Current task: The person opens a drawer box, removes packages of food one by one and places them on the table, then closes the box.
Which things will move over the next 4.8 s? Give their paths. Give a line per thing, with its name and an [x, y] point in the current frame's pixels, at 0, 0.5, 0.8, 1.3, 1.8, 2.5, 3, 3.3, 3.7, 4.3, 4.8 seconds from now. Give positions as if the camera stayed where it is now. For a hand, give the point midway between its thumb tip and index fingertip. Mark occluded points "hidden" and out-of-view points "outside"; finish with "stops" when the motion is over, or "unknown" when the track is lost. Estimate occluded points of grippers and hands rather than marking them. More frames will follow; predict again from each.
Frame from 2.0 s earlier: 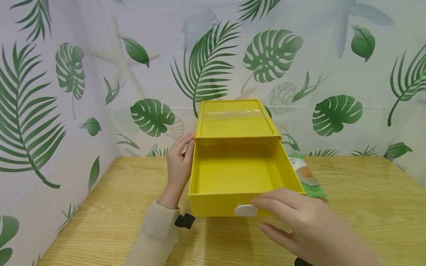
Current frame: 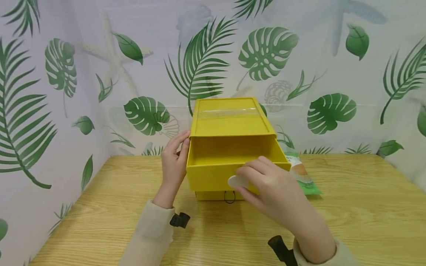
yellow drawer with white handle: [233, 170] [232, 167] [232, 166] [231, 159] [230, 153] [230, 150] stops
right hand: [240, 178] [240, 175] [240, 172] [238, 166] [237, 159] [236, 154] stops

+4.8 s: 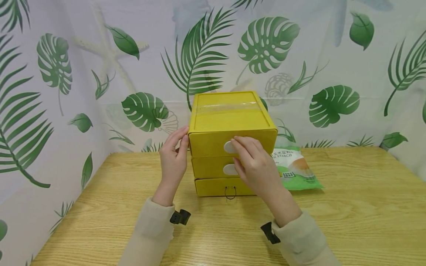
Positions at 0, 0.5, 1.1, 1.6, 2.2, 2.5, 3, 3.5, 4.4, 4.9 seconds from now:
yellow drawer with white handle: [230, 168] [230, 168] [230, 168] [231, 169] [231, 169] [230, 168] [229, 172] [229, 175] [229, 183] [231, 191]
right hand: [238, 148] [234, 154] [233, 162] [233, 166] [232, 169] [232, 168] [232, 171] [233, 176] [235, 185] [237, 195]

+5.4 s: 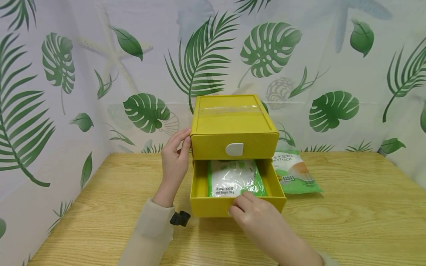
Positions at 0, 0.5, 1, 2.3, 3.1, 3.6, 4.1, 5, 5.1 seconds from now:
yellow drawer with white handle: [233, 200] [234, 208] [233, 215] [233, 222] stops
right hand: [240, 204] [240, 213] [240, 220] [238, 233] [238, 216] [238, 192] [244, 185] [256, 194] [256, 194]

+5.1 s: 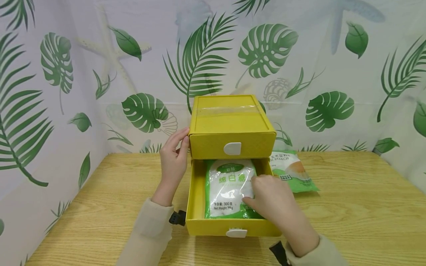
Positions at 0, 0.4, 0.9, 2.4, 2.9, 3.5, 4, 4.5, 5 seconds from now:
green and white sugar bag: [233, 188] [232, 188] [225, 189] [221, 189] [221, 189] [225, 186] [227, 186] [231, 189] [248, 187]
right hand: [253, 193] [253, 192] [247, 192] [239, 189] [241, 182] [246, 172] [245, 173] [247, 172] [262, 168]

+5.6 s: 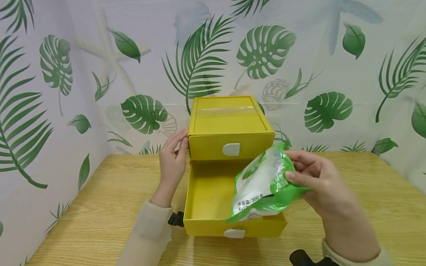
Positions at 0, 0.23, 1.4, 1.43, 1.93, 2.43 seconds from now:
green and white sugar bag: [267, 183] [275, 181] [314, 170] [315, 170] [328, 165] [338, 162]
right hand: [282, 163] [289, 161] [331, 151] [332, 151] [344, 146] [351, 144]

